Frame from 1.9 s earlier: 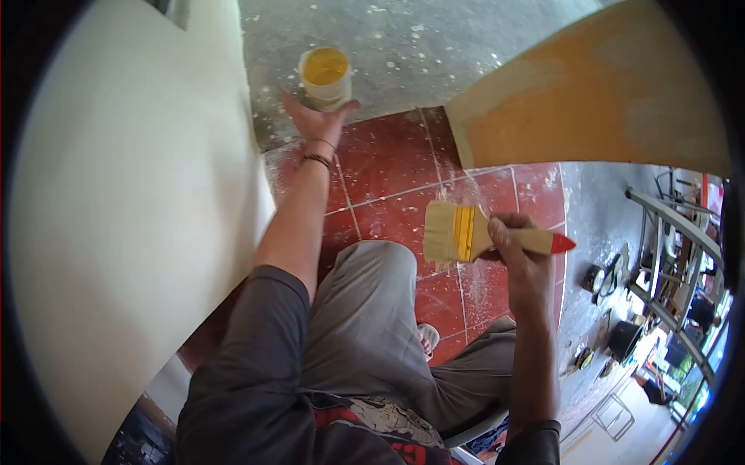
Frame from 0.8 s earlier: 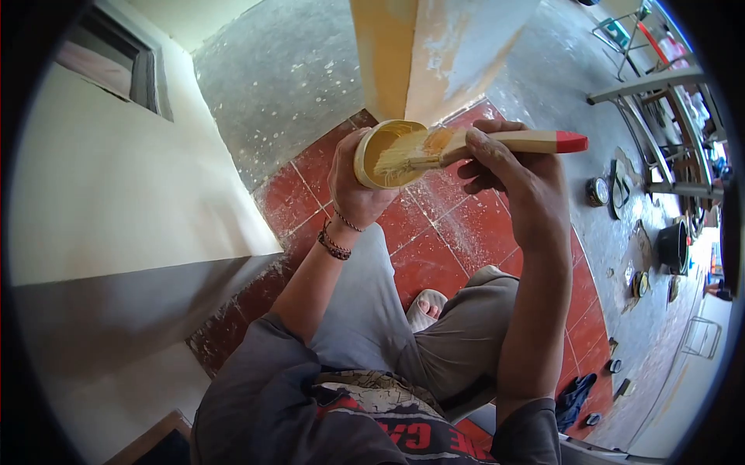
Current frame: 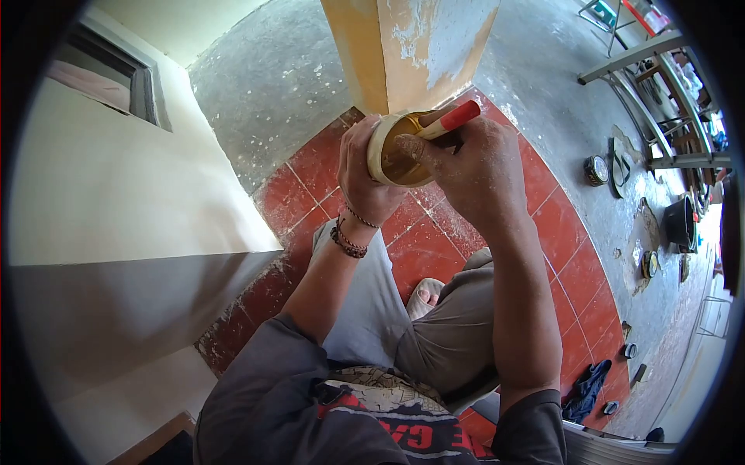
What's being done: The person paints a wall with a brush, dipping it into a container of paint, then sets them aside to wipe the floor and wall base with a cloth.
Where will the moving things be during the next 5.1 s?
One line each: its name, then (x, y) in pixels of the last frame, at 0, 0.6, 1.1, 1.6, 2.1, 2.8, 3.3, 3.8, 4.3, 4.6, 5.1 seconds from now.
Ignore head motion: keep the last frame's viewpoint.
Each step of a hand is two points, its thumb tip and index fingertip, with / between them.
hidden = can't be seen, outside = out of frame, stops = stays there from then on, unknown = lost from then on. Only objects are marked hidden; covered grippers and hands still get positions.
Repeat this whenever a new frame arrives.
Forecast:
small white paint container: (403, 150) (397, 141) (403, 156) (399, 151) (387, 155) (382, 159) (387, 167) (375, 161) (370, 163) (365, 163) (357, 168)
wooden paintbrush with red tip: (431, 131) (444, 129) (431, 174) (439, 161) (427, 155) (427, 148) (455, 144) (439, 163) (416, 160) (415, 166) (415, 154)
left hand: (423, 162)/(381, 122) (419, 156)/(367, 115) (427, 169)/(379, 116) (419, 172)/(378, 119) (414, 196)/(388, 120) (409, 199)/(385, 129) (415, 192)/(378, 132) (405, 184)/(366, 129) (402, 188)/(370, 128) (400, 190)/(369, 124) (390, 191)/(359, 129)
right hand: (411, 143)/(430, 136) (419, 144)/(427, 128) (443, 177)/(414, 163) (433, 174)/(421, 156) (421, 163)/(412, 146) (421, 162)/(412, 142) (413, 133)/(444, 142) (409, 161)/(424, 160) (417, 176)/(403, 139) (414, 183)/(395, 139) (390, 169)/(394, 148)

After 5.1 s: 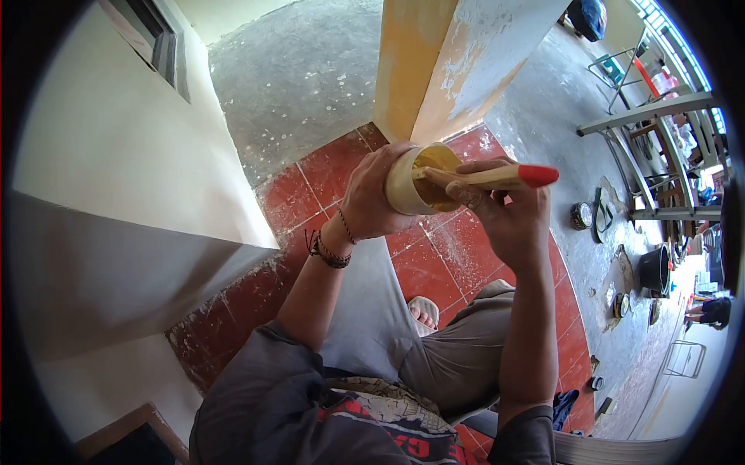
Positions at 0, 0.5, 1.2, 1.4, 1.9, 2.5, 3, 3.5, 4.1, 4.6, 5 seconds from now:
small white paint container: (423, 180) (424, 184) (411, 186) (402, 182) (325, 151) (273, 132) stops
wooden paintbrush with red tip: (477, 179) (478, 180) (470, 177) (472, 170) (472, 151) (451, 157) (429, 137) (394, 90) (368, 138) (382, 133) outside
left hand: (428, 207)/(419, 146) (426, 210)/(421, 153) (412, 217)/(405, 156) (406, 209)/(397, 152) (344, 170)/(309, 142) (296, 135)/(260, 135) (327, 192)/(302, 171) unknown
right hand: (455, 187)/(461, 170) (459, 191)/(464, 175) (453, 182)/(455, 162) (480, 163)/(476, 157) (493, 149)/(480, 154) (472, 155)/(457, 155) (441, 140)/(443, 134) (396, 88)/(393, 77) (374, 130)/(377, 126) (382, 131)/(385, 120) outside

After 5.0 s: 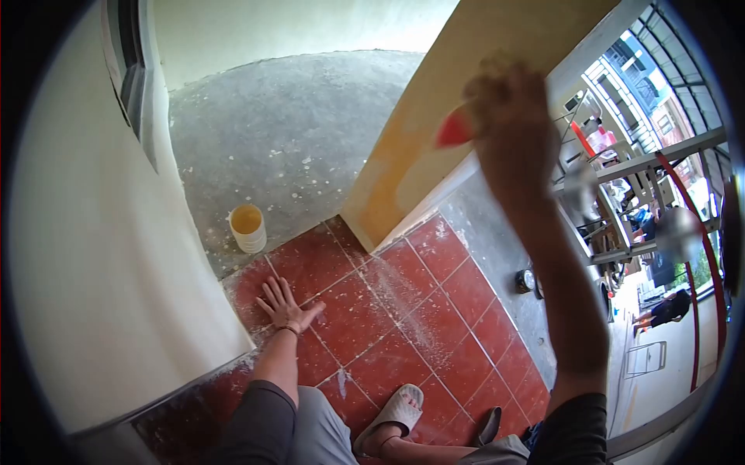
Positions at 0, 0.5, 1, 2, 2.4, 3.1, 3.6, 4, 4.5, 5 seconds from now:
wooden paintbrush with red tip: (477, 105) (410, 137) (344, 199) (388, 95) (353, 179) (431, 144) (388, 200) (543, 2) outside (364, 114)
right hand: (464, 108)/(464, 100) (397, 144)/(396, 141) (349, 189)/(348, 185) (379, 99)/(381, 93) (352, 182)/(351, 181) (424, 146)/(419, 140) (384, 192)/(384, 187) outside (454, 26)/(448, 22) (375, 114)/(370, 109)

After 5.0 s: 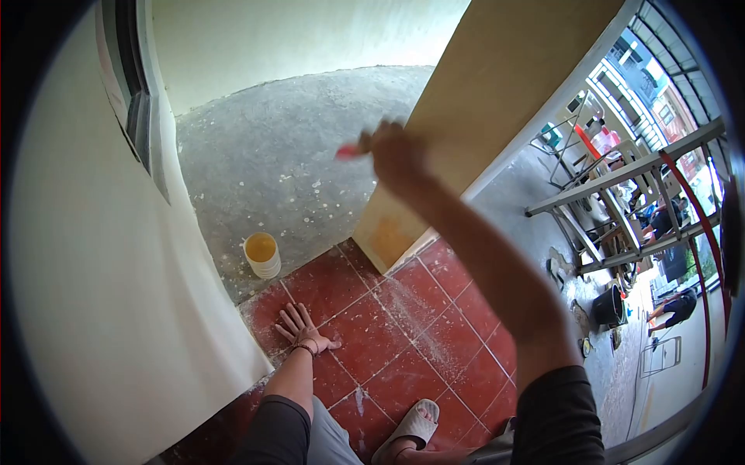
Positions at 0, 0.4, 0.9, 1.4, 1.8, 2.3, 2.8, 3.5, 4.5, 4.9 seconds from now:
small white paint container: (263, 255) (263, 255) (263, 255) (263, 255) (263, 255) (263, 255) (263, 255) (263, 255) (278, 260) (278, 260)
wooden paintbrush with red tip: (370, 145) (487, 16) hidden (380, 259) (424, 240) (404, 239) (277, 227) (274, 230) (283, 251) (285, 245)
right hand: (381, 145)/(376, 139) (480, 17)/(486, 5) unknown

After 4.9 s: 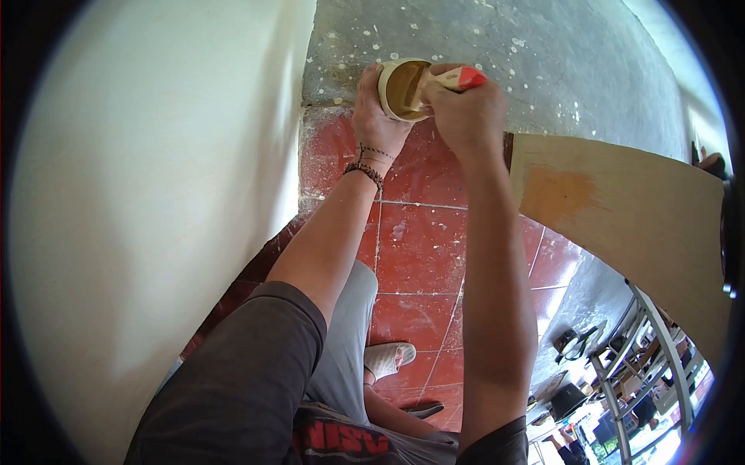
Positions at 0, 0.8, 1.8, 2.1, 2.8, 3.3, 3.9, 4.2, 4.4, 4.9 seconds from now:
small white paint container: (407, 90) (418, 72) (414, 84) (410, 74) (400, 72) stops
wooden paintbrush with red tip: (439, 84) (430, 94) (451, 74) (470, 71) (476, 132) (529, 255) (532, 221) (536, 206) (580, 219) (575, 227)
left hand: (421, 99)/(381, 64) (429, 95)/(405, 51) (428, 105)/(402, 56) (427, 98)/(399, 50) (399, 199)/(362, 134) (387, 215)/(366, 137) stops
right hand: (428, 85)/(429, 79) (434, 112)/(423, 100) (460, 58)/(458, 54) (491, 66)/(496, 61) (491, 155)/(486, 143) (520, 244)/(532, 238) (528, 218)/(531, 213) (531, 206)/(532, 205) (565, 208)/(567, 207) (555, 209)/(558, 205)

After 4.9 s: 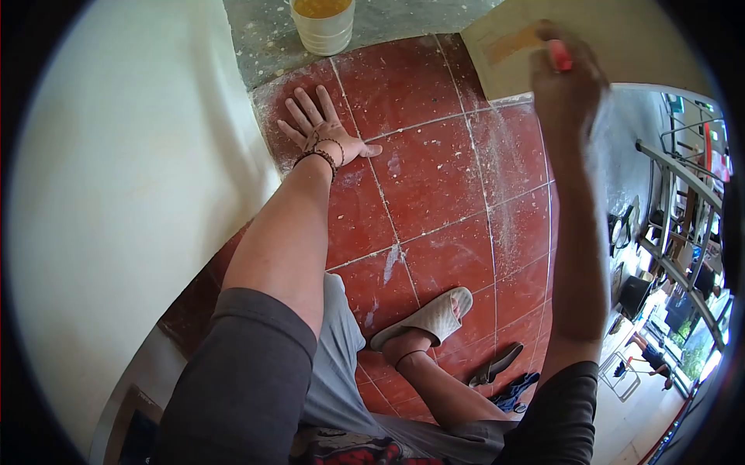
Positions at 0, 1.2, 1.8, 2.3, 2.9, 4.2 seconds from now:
wooden paintbrush with red tip: (554, 49) (502, 22) (445, 45) (453, 41) (492, 30) (514, 42)
right hand: (524, 41)/(526, 39) (483, 19)/(490, 16) (448, 40)/(452, 37) (459, 38)/(460, 35) (492, 23)/(493, 20) (527, 41)/(520, 26)

